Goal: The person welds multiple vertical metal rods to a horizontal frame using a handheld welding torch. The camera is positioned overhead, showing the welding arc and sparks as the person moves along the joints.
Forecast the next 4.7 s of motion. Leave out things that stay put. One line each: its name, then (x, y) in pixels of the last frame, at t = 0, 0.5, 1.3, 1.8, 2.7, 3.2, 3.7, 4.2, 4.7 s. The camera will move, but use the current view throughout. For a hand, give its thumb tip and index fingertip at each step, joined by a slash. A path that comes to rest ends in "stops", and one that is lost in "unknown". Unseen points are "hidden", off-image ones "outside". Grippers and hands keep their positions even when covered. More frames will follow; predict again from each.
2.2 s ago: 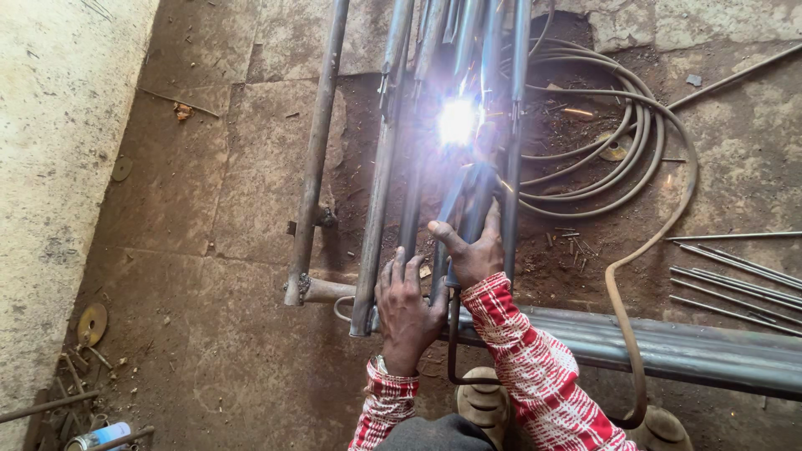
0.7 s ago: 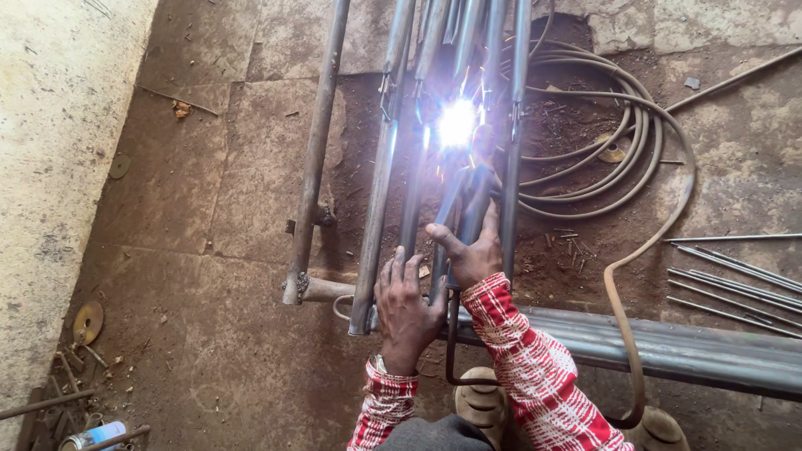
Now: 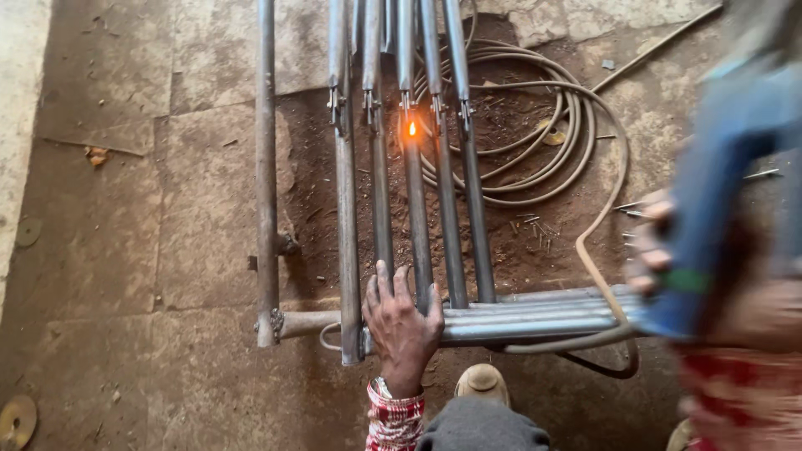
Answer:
blue welding electrode holder: (721, 188) outside outside outside outside outside outside outside outside
left hand: (430, 293)/(398, 272) (535, 339)/(517, 273) (739, 430)/(706, 389) (632, 390)/(620, 373) (652, 258)/(652, 242) outside outside outside outside
right hand: (751, 263)/(670, 174) outside outside outside outside outside outside outside outside

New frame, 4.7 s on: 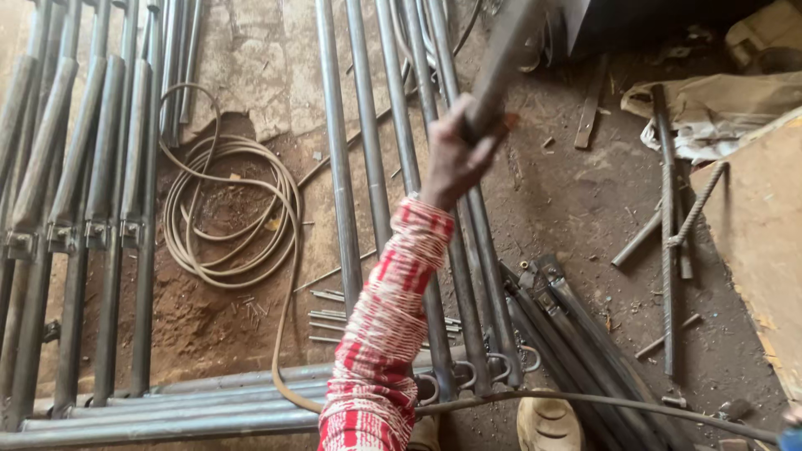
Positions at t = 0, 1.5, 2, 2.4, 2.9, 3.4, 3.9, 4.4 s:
blue welding electrode holder: (792, 440) (771, 372) (766, 365) (770, 371) (767, 365) (719, 336) (570, 252) (554, 236)
short steel pipe with hinge bracket: (496, 81) (447, 69) (446, 69) (454, 70) (462, 75) (462, 82) (472, 83) (473, 82)
left hand: (511, 120)/(501, 115) (483, 76)/(470, 72) (485, 77)/(476, 83) (486, 73)/(474, 78) (490, 76)/(477, 83) (490, 80)/(476, 77) (490, 83)/(478, 86) (488, 87)/(477, 80)
right hand: (785, 378)/(757, 339) (752, 393)/(740, 339) (734, 424)/(752, 361) (745, 434)/(751, 364) (742, 436)/(749, 368) (691, 400)/(725, 318) (582, 305)/(588, 243) (565, 285)/(569, 222)

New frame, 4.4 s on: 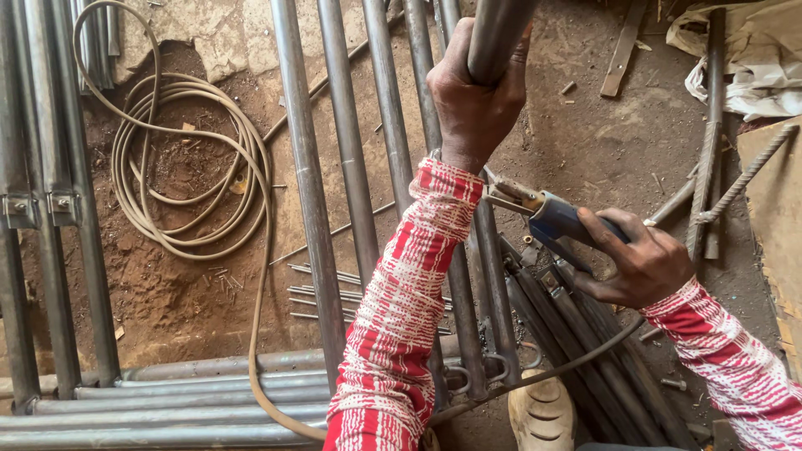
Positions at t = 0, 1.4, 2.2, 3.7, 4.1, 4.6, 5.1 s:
blue welding electrode holder: (566, 223) (568, 218) (575, 218) (653, 233) (682, 250) (709, 259) (739, 266)
short steel pipe with hinge bracket: (497, 40) (506, 41) (512, 40) (506, 30) outside (455, 1) (451, 7)
left hand: (515, 45)/(502, 35) (521, 45)/(506, 38) (530, 46)/(512, 38) (534, 21)/(521, 16) outside (467, 13)/(454, 4) (459, 19)/(446, 7)
right hand: (572, 277)/(586, 210) (572, 271)/(583, 204) (574, 273)/(592, 200) (622, 287)/(681, 222) (654, 305)/(687, 268) (688, 321)/(668, 310) (697, 324)/(729, 277)

